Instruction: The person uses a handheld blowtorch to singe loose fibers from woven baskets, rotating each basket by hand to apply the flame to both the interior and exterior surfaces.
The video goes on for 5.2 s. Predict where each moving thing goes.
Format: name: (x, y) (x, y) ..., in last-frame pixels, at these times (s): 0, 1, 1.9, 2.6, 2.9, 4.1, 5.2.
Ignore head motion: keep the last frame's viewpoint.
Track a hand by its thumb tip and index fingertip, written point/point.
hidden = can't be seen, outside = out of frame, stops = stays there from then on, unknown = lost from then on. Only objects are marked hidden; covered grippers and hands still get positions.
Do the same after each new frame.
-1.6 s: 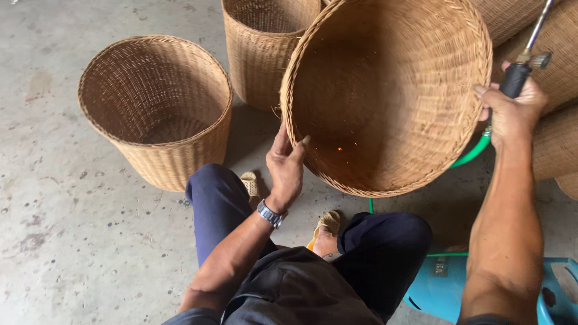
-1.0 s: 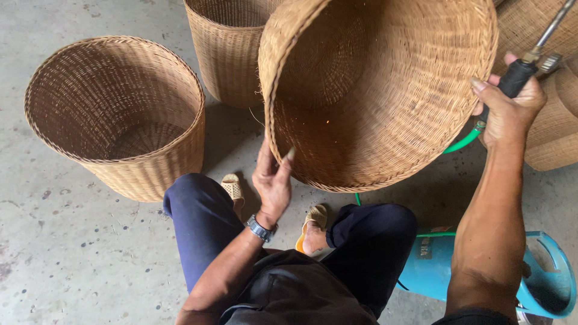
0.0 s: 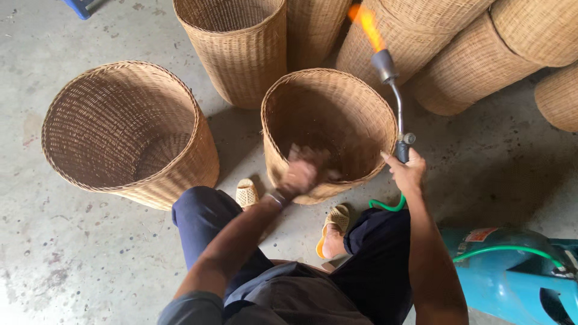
gas blowtorch: (399, 113) (342, 134) (311, 102) (304, 63) (364, 70) (296, 177) (350, 67)
woven wicker basket: (329, 137) (300, 135) (288, 129) (283, 125) (284, 127) (279, 127) (276, 128)
left hand: (309, 174)/(320, 149) (291, 189)/(282, 167) (265, 151)/(228, 143) (245, 162)/(224, 152) (239, 172)/(223, 164) (215, 177)/(211, 170) (224, 174)/(222, 169)
right hand: (383, 155)/(390, 156) (358, 156)/(365, 154) (321, 134)/(331, 134) (323, 87)/(335, 93) (382, 93)/(392, 96) (333, 197)/(340, 174) (369, 86)/(385, 91)

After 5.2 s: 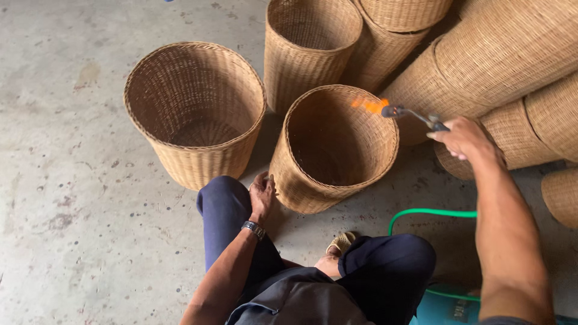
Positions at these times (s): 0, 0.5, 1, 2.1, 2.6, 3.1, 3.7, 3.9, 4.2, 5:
gas blowtorch: (416, 116) (470, 153) (487, 162) (539, 156) (484, 142) (473, 140) (522, 171) (533, 182) (570, 216) outside
woven wicker basket: (334, 149) (340, 155) (338, 149) (449, 179) (449, 179) (449, 179) (449, 179) (449, 179) (452, 184) (489, 202)
woven wicker basket: (310, 50) (310, 50) (310, 50) (310, 50) (313, 37) (321, 84) (326, 119) stops
left hand: (272, 177)/(269, 172) (295, 188)/(287, 170) (290, 149)/(281, 146) (377, 158)/(368, 142) (311, 75)/(309, 41) (318, 126)/(321, 114) (369, 189)/(376, 170) (405, 212)/(412, 190) (437, 236)/(449, 214) (514, 150)/(502, 151)
right hand: (430, 135)/(443, 143) (472, 189)/(476, 196) (486, 203)/(489, 208) (518, 202)/(524, 199) (470, 185)/(472, 185) (464, 180)/(469, 178) (499, 209)/(510, 206) (507, 218)/(515, 214) (531, 248)/(528, 254) outside

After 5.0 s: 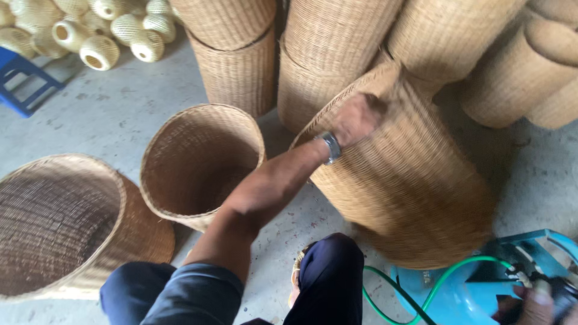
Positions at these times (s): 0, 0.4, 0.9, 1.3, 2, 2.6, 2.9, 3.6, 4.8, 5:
gas blowtorch: (555, 293) (513, 252) (457, 198) (293, 183) (182, 247) (169, 244) (120, 264) outside (68, 244) (123, 202)
woven wicker basket: (397, 167) (387, 93) (172, 102) (89, 141) (130, 135) (94, 145) (59, 152) (85, 142) (78, 148) (76, 151)
left hand: (384, 112)/(375, 117) (278, 42)/(283, 56) outside outside (34, 248)/(46, 239) outside outside outside outside outside
right hand: (531, 270)/(518, 275) (542, 253)/(526, 257) (445, 211)/(438, 216) (314, 254)/(326, 242) (246, 293)/(247, 265) (232, 294)/(235, 265) (198, 299)/(196, 270) outside/(54, 288) (154, 277)/(149, 231) (196, 245)/(203, 205)

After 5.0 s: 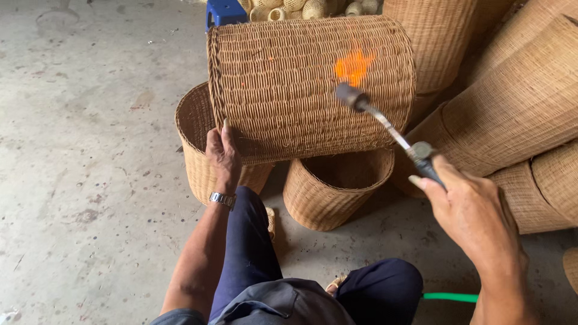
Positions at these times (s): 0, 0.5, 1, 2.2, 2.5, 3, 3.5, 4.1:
gas blowtorch: (390, 129) (457, 122) (448, 94) (392, 22) (347, 13) (277, 3) (310, 7) outside
left hand: (225, 127)/(228, 135) (223, 127)/(228, 138) (227, 129)/(230, 136) (233, 135)/(234, 141) (234, 137)/(234, 140) (235, 139)/(235, 142) (234, 139)/(233, 141) (231, 140)/(231, 141)
right hand: (423, 178)/(436, 160) (464, 175)/(475, 171) (469, 142)/(480, 138) (426, 61)/(439, 62) (379, 35)/(395, 39) (316, 2)/(331, 10) (360, 4)/(380, 12) outside/(422, 10)

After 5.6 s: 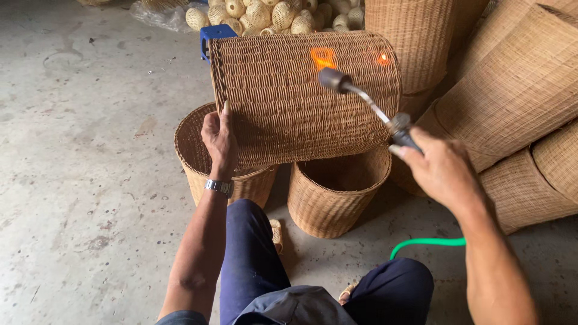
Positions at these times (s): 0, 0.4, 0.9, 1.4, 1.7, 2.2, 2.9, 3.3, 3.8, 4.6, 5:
gas blowtorch: (372, 107) (352, 125) (357, 137) (338, 118) (322, 112) (342, 131) (341, 137) (404, 77) (356, 107) (369, 98) (381, 101)
woven wicker basket: (305, 97) (309, 103) (311, 99) (305, 97) (306, 97) (302, 91) (299, 95) (297, 97) (293, 89) (284, 89) (292, 90)
left hand: (225, 107)/(228, 115) (233, 116)/(231, 118) (229, 91)/(231, 112) (236, 121)/(240, 136) (251, 137)/(252, 135) (248, 135)/(246, 139) (240, 139)/(239, 152) (238, 145)/(237, 159) (218, 109)/(217, 132) (224, 130)/(223, 128) (233, 136)/(235, 145)
right hand: (397, 152)/(401, 145) (384, 169)/(389, 156) (392, 185)/(394, 167) (358, 168)/(367, 159) (352, 164)/(360, 156) (370, 183)/(378, 171) (379, 178)/(384, 175) (428, 112)/(434, 116) (396, 145)/(400, 138) (398, 139)/(403, 135) (406, 137)/(411, 132)

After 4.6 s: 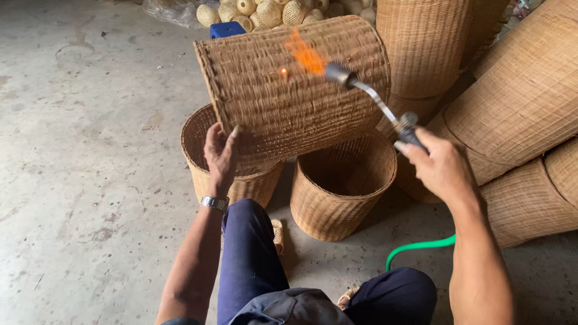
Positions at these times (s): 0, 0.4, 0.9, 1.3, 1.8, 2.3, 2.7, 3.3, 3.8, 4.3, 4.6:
gas blowtorch: (378, 101) (390, 105) (386, 102) (314, 129) (352, 114) (389, 113) (348, 113) (398, 115) (366, 123) (292, 59) (315, 41)
woven wicker basket: (294, 90) (302, 91) (300, 91) (308, 87) (298, 83) (291, 88) (290, 89) (291, 93) (291, 91) (291, 93) (289, 95)
left hand: (234, 129)/(233, 126) (243, 135)/(244, 143) (251, 135)/(251, 136) (258, 140)/(258, 133) (262, 140)/(256, 127) (246, 124)/(241, 108) (243, 126)/(232, 106) (240, 141)/(242, 132) (247, 150)/(245, 141) (249, 156)/(250, 149) (248, 157)/(249, 149)
right hand: (407, 144)/(412, 139) (415, 141)/(420, 137) (406, 148)/(413, 149) (359, 167)/(364, 161) (370, 166)/(378, 156) (393, 164)/(400, 158) (369, 160)/(375, 152) (414, 161)/(420, 161) (402, 166)/(403, 160) (328, 95)/(339, 101) (346, 72)/(360, 78)

